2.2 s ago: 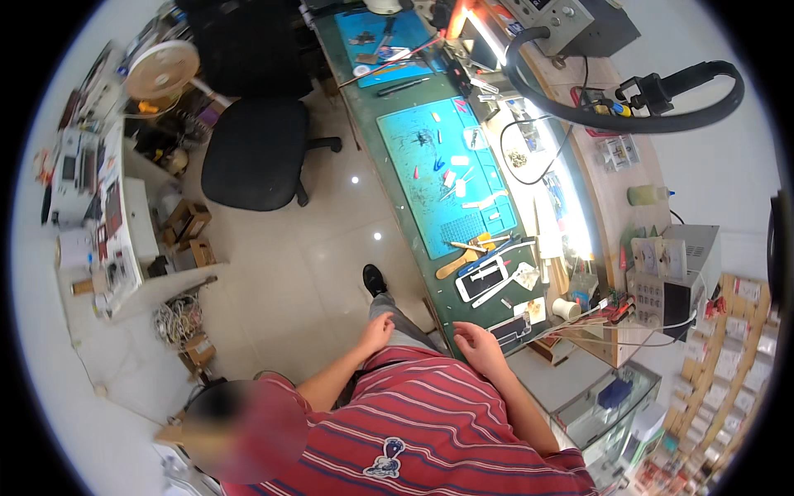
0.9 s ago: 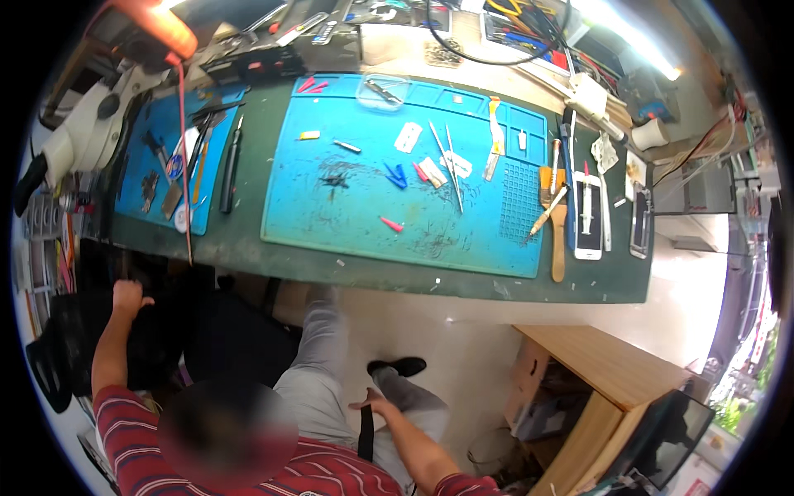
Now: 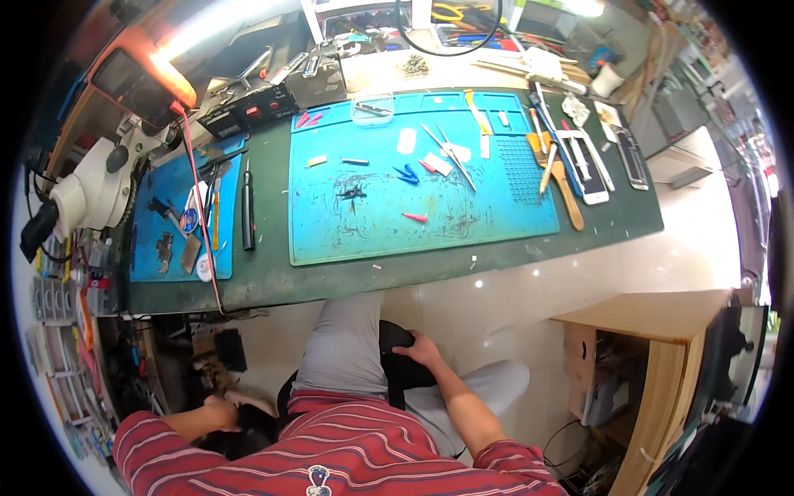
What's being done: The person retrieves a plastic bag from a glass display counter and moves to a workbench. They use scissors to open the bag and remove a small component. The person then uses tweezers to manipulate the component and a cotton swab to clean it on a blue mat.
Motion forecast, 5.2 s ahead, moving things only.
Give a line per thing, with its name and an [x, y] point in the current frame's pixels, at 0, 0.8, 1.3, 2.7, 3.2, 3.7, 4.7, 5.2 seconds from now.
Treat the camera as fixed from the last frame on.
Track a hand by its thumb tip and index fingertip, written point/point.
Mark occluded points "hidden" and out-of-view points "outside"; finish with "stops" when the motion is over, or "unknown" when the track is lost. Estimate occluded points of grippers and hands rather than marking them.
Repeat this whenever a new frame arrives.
black office chair: [395, 357] [424, 320] [424, 320] hidden hidden hidden hidden hidden
blue plastic dispensing tips: [407, 175] [407, 175] [407, 175] [407, 175] [405, 190] [383, 173] [392, 166] [384, 160]
pink plastic dispensing tip: [416, 217] [422, 218] [436, 205] hidden hidden hidden [446, 197] [446, 197]
left hand: [242, 429]/[224, 418] [413, 218]/[411, 210] [380, 184]/[381, 181] [405, 187]/[413, 151] [398, 181]/[412, 145] [393, 170]/[402, 154] [403, 172]/[409, 149] [388, 156]/[399, 141]
right hand: [391, 352]/[406, 335] [448, 231]/[449, 214] [447, 211]/[442, 204] [418, 195]/[431, 172] [421, 187]/[429, 169] [421, 180]/[427, 172] [417, 175]/[419, 138] [425, 179]/[437, 176]

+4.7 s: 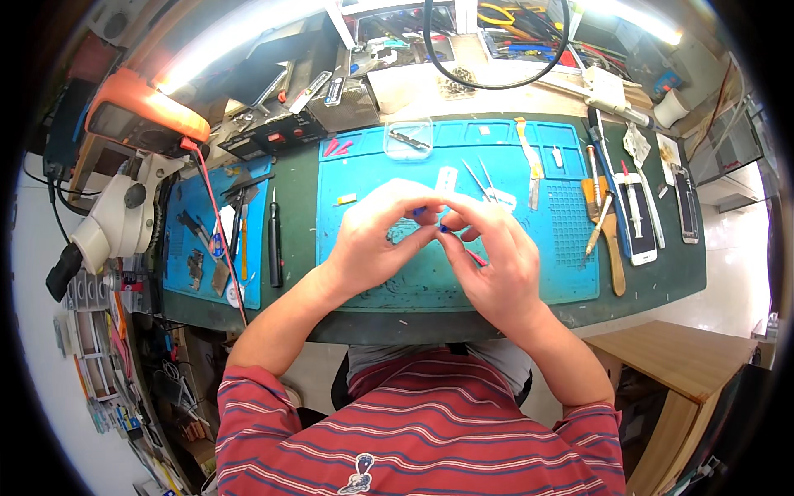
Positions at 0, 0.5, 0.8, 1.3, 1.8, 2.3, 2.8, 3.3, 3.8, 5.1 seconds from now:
blue plastic dispensing tips: [422, 213] [414, 200] [417, 201] [409, 187] [431, 212] [427, 208] [430, 201] [414, 198] [431, 222] [416, 213]
pink plastic dispensing tip: [478, 259] [478, 259] [478, 259] [478, 259] [478, 259] [478, 259] [478, 259] hidden hidden [436, 218]
pink plastic dispensing tip: [466, 218] [466, 218] [466, 218] [466, 218] [466, 218] [466, 218] [466, 218] [456, 219] [442, 230] hidden
left hand: [431, 227]/[438, 204] [416, 205]/[428, 190] [421, 217]/[430, 202] [415, 199]/[418, 183] [421, 214]/[429, 199] [427, 214]/[430, 198] [431, 209]/[437, 185] [424, 208]/[430, 198] [433, 226]/[438, 211] [427, 220]/[428, 206]
right hand: [444, 238]/[446, 203] [458, 227]/[471, 225] [455, 219]/[467, 217] [468, 198]/[465, 188] [445, 221]/[431, 198] [451, 220]/[434, 183] [469, 201]/[462, 181] [468, 226]/[477, 221] [453, 230]/[436, 204] [451, 223]/[440, 190]

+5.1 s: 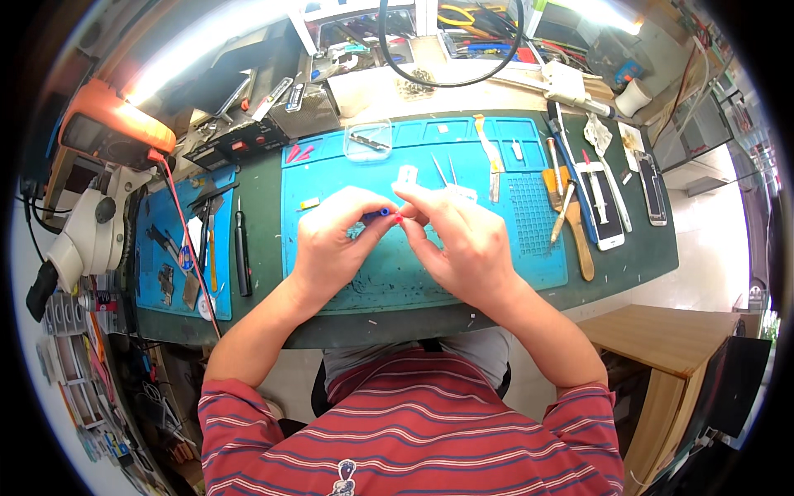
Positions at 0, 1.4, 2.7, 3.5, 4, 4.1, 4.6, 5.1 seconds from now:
blue plastic dispensing tips: [380, 213] [381, 242] hidden hidden hidden hidden hidden hidden
pink plastic dispensing tip: [398, 216] [420, 234] [423, 246] [418, 246] [425, 239] [423, 237] [421, 238] [417, 240]
left hand: [390, 218]/[390, 205] [413, 240]/[415, 239] [403, 245]/[402, 245] [400, 247]/[402, 243] [414, 245]/[414, 245] [415, 248]/[416, 246] [404, 240]/[405, 227] [411, 250]/[405, 235]
right hand: [414, 220]/[401, 188] [437, 244]/[429, 231] [437, 253]/[431, 241] [432, 254]/[426, 243] [434, 246]/[432, 228] [429, 248]/[428, 221] [426, 240]/[430, 200] [424, 239]/[422, 203]

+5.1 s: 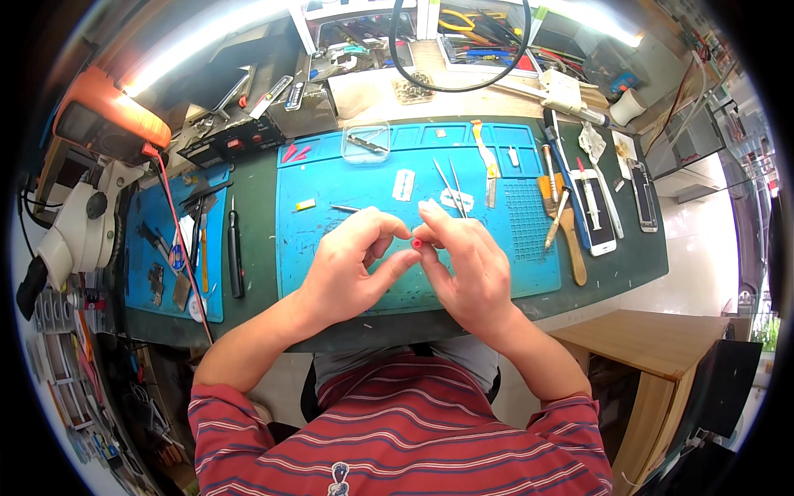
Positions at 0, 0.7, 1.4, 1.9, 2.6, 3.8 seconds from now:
left hand: [409, 254]/[403, 239] [323, 195]/[320, 207] [473, 106]/[474, 103] [490, 56]/[492, 54] [395, 47]/[390, 46] [383, 144]/[387, 135]
right hand: [421, 243]/[423, 207] [375, 304]/[380, 299] [525, 265]/[532, 257] [510, 280]/[519, 270] [527, 271]/[529, 264] [524, 235]/[529, 220]

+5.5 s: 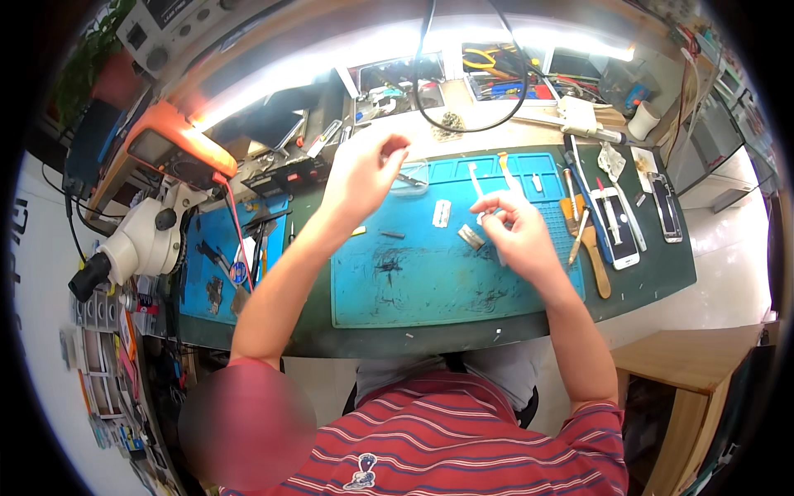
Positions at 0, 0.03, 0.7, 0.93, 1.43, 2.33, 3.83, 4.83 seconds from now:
metal tweezers: [485, 211] [484, 210] [480, 210] [471, 213] [472, 211] [491, 243] [455, 245] [456, 243]
pink plastic dispensing tip: hidden hidden hidden hidden hidden [421, 230] [400, 226] [414, 230]
left hand: [402, 160]/[402, 152] [407, 142]/[407, 135] [415, 95]/[418, 92] [415, 95]/[420, 88] [419, 90]/[414, 89] [408, 229]/[417, 224] [384, 216]/[401, 227] [397, 231]/[411, 225]
right hand: [489, 218]/[478, 212] [489, 219]/[477, 213] [483, 230]/[476, 222] [478, 238]/[472, 228] [481, 236]/[474, 226] [460, 235]/[459, 212] [421, 245]/[421, 220] [425, 243]/[422, 223]

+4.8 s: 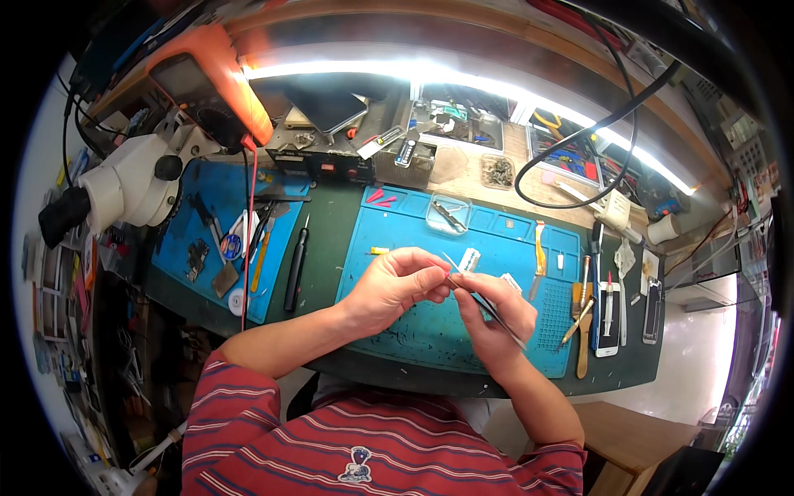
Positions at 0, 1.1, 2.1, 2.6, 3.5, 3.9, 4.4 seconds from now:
metal tweezers: [486, 305] [469, 321] [466, 323] [476, 321] [472, 320] [474, 320] [468, 324]
pink plastic dispensing tip: [448, 275] [446, 280] [438, 271] [432, 258] [427, 260] [433, 266] [439, 270]
left hand: [431, 271]/[445, 268] [427, 270]/[443, 269] [421, 261]/[434, 270] [417, 253]/[429, 260] [413, 251]/[425, 259] [417, 256]/[431, 263] [418, 260]/[433, 263]
right hand: [456, 293]/[464, 277] [451, 305]/[456, 293] [452, 309]/[454, 299] [449, 302]/[467, 292] [442, 301]/[456, 288] [446, 297]/[455, 284] [445, 298]/[451, 284]

